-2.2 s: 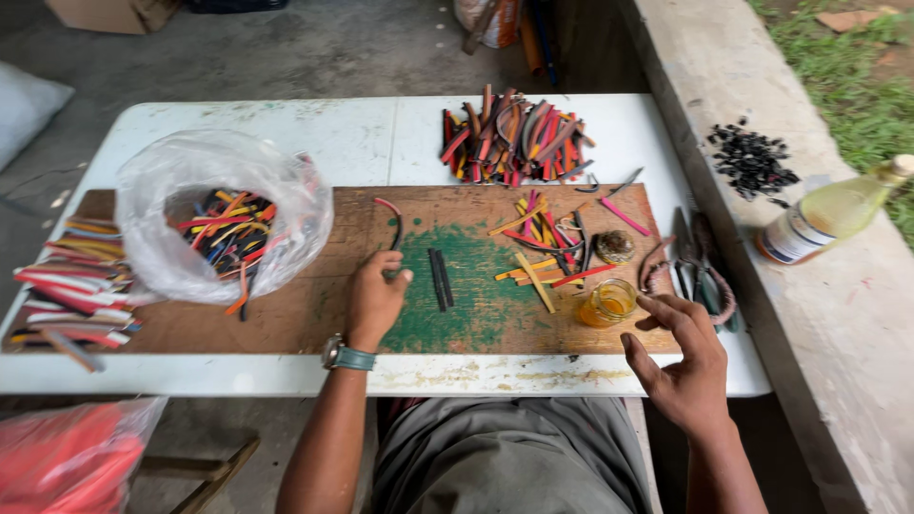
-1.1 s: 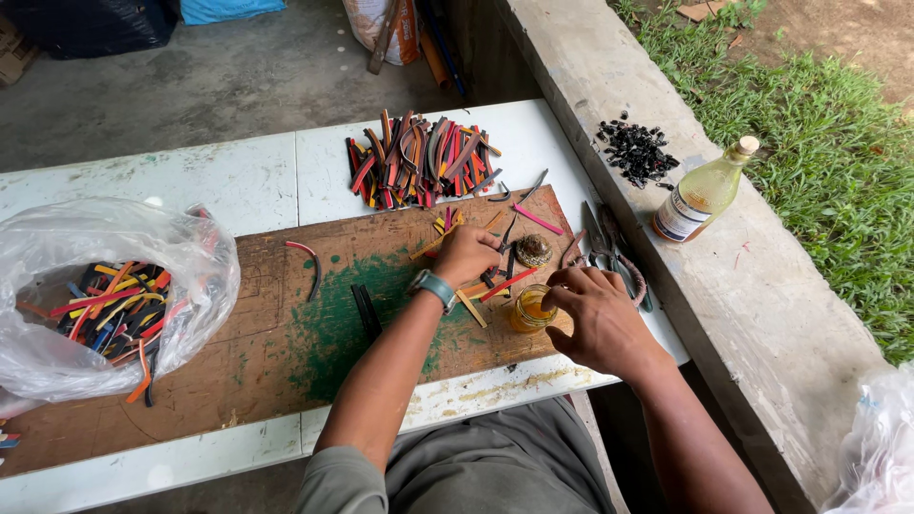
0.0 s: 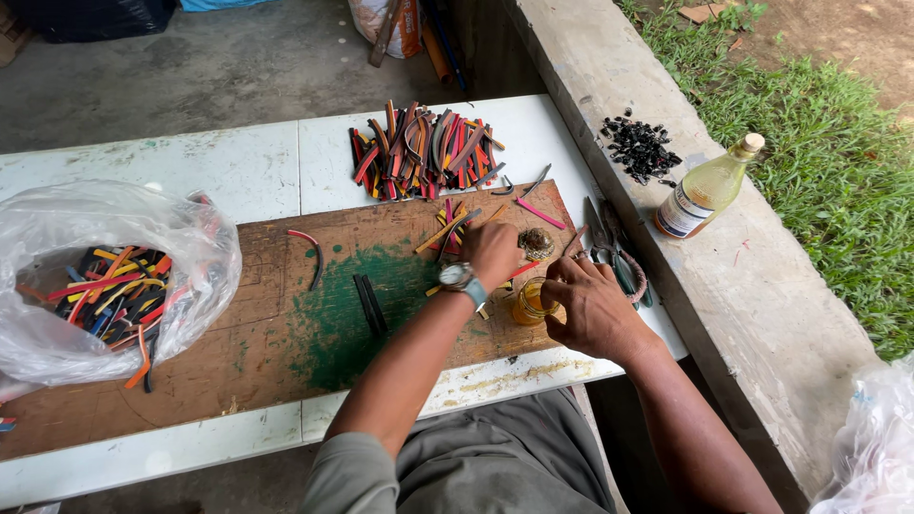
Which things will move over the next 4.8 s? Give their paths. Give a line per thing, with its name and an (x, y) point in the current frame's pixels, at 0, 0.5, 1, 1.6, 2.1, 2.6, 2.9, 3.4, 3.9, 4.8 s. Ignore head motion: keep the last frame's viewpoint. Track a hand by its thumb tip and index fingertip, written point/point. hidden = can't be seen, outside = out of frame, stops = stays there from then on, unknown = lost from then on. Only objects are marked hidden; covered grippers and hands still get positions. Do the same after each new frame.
black rubber strip: (507, 244) (502, 238) (469, 257) (460, 338) (461, 342) (460, 344) (457, 341) (442, 334) (452, 325) (443, 311)
left hand: (516, 249)/(509, 256) (500, 236)/(499, 236) (470, 261)/(465, 250) (450, 353)/(455, 303) (450, 356)/(456, 305) (451, 357)/(455, 304) (448, 355)/(455, 302) (437, 349)/(440, 311) (445, 359)/(446, 305) (445, 341)/(438, 285)
right hand: (549, 322)/(545, 304) (554, 321)/(558, 302) (585, 311)/(595, 275) (506, 387)/(482, 302) (490, 371)/(478, 297) (490, 371)/(476, 307) (490, 386)/(470, 334) (551, 328)/(546, 298) (522, 330)/(531, 299) (478, 403)/(456, 330)

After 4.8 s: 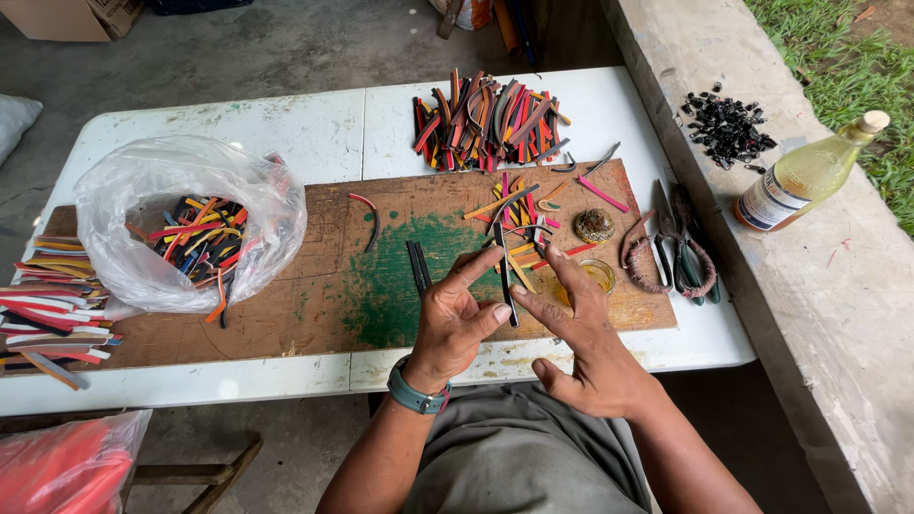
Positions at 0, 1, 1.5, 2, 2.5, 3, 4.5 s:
black rubber strip: (506, 276) (498, 292) (502, 301) (513, 291) (527, 286) (526, 310) (521, 298)
left hand: (504, 306)/(501, 250) (491, 332)/(494, 267) (492, 343)/(497, 273) (504, 329)/(507, 269) (514, 335)/(522, 273) (513, 348)/(523, 284) (505, 339)/(513, 278)
right hand: (535, 371)/(517, 296) (537, 396)/(506, 343) (532, 353)/(516, 300) (608, 303)/(604, 280) (573, 403)/(538, 338) (563, 356)/(539, 302) (556, 406)/(529, 357)

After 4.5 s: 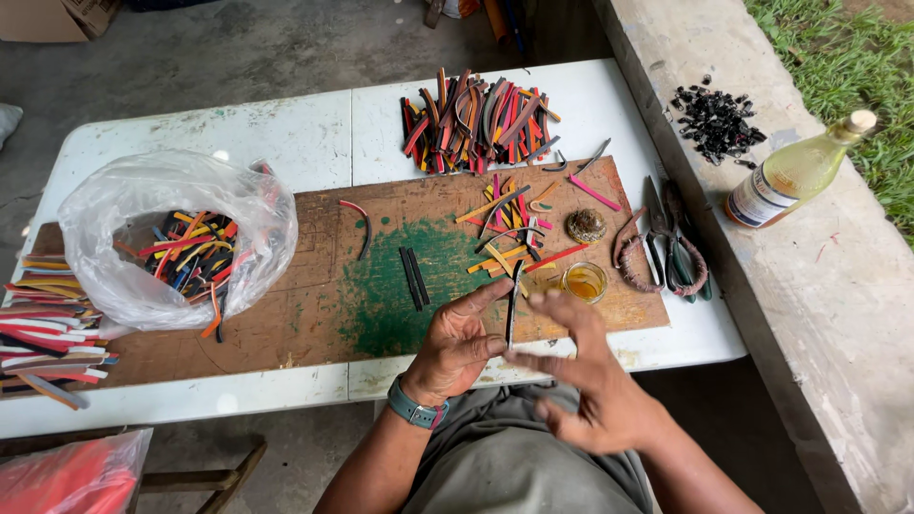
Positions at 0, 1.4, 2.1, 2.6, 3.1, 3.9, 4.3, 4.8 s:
black rubber strip: (511, 304) (400, 270) stops
yellow rubber strip: (503, 264) (503, 264) (510, 265) (515, 266) (500, 289) (502, 333) (504, 332) (497, 320)
left hand: (496, 346)/(503, 284) (369, 300)/(357, 275) (529, 247)/(540, 242) (514, 276)/(515, 244) (495, 308)/(502, 262) (491, 350)/(509, 297) (489, 351)/(505, 302) (481, 338)/(498, 286)
right hand: (548, 414)/(520, 365) (612, 328)/(616, 290) (600, 311)/(595, 279) (603, 315)/(589, 275) (601, 352)/(584, 298) (562, 354)/(543, 278) (559, 360)/(539, 287) (538, 386)/(507, 340)

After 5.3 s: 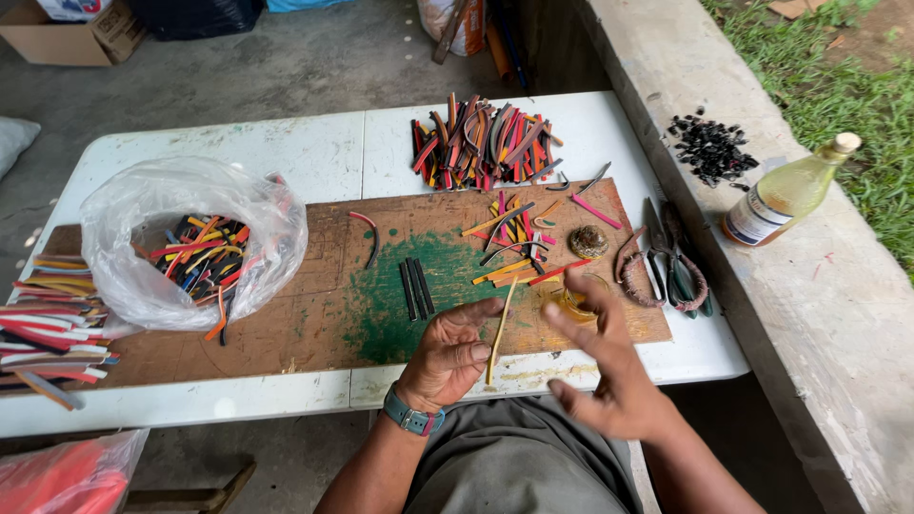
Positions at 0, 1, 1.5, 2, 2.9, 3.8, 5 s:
yellow rubber strip: (500, 330) (503, 331) (497, 323) (497, 324) (509, 295) (395, 298) (400, 293)
left hand: (486, 352)/(498, 304) (487, 359)/(501, 308) (482, 352)/(492, 304) (487, 349)/(488, 314) (497, 338)/(502, 289) (403, 322)/(399, 292) (505, 267)/(501, 271)
right hand: (550, 386)/(543, 313) (534, 398)/(511, 343) (547, 381)/(533, 343) (594, 323)/(594, 302) (540, 400)/(517, 345) (586, 350)/(593, 299) (586, 332)/(575, 293)

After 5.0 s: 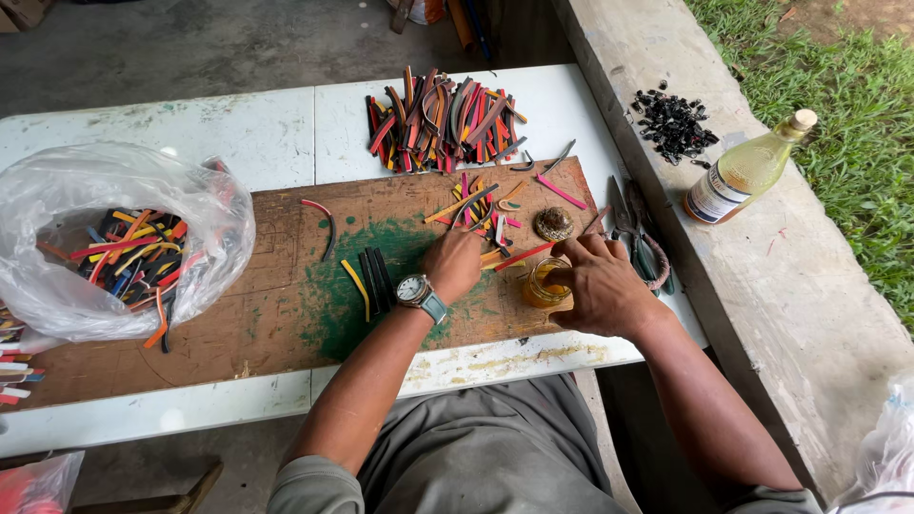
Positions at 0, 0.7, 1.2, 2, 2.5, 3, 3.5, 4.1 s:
yellow-orange rubber strip: hidden (456, 269) (481, 331) (470, 336) (459, 331) (459, 326) (468, 326) (465, 320)
left hand: (472, 256)/(468, 260) (454, 277)/(453, 251) (473, 337)/(483, 287) (462, 340)/(474, 288) (450, 338)/(457, 299) (451, 342)/(460, 295) stops
right hand: (553, 320)/(541, 281) (568, 318)/(551, 275) (543, 373)/(524, 300) (503, 375)/(485, 317) (562, 315)/(558, 285) (549, 313)/(550, 285) (499, 374)/(486, 300) (501, 400)/(484, 349)

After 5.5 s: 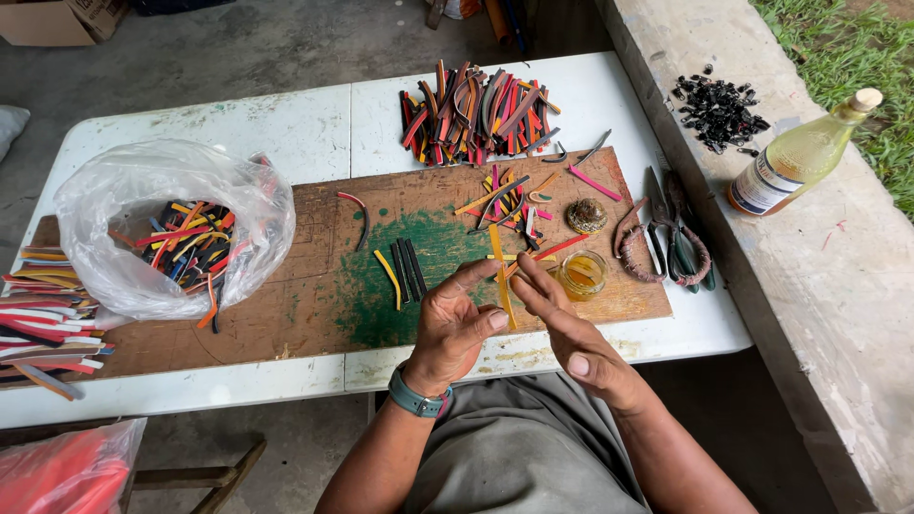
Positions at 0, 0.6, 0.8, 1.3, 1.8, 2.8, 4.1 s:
yellow-orange rubber strip: (501, 277) (491, 275) (489, 280) (480, 289) (398, 280) (388, 277) (388, 277)
orange-brown rubber strip: (516, 266) (516, 266) (516, 266) (516, 266) (516, 266) hidden (511, 319)
left hand: (503, 317)/(498, 266) (489, 314)/(485, 259) (484, 320)/(483, 261) (468, 328)/(469, 267) (403, 297)/(397, 261) (535, 246)/(531, 252) (501, 322)/(511, 274)
right hand: (576, 372)/(514, 289) (527, 389)/(514, 322) (522, 409)/(507, 346) (520, 410)/(500, 355) (593, 353)/(598, 309) (600, 306)/(593, 277) (565, 356)/(542, 280)

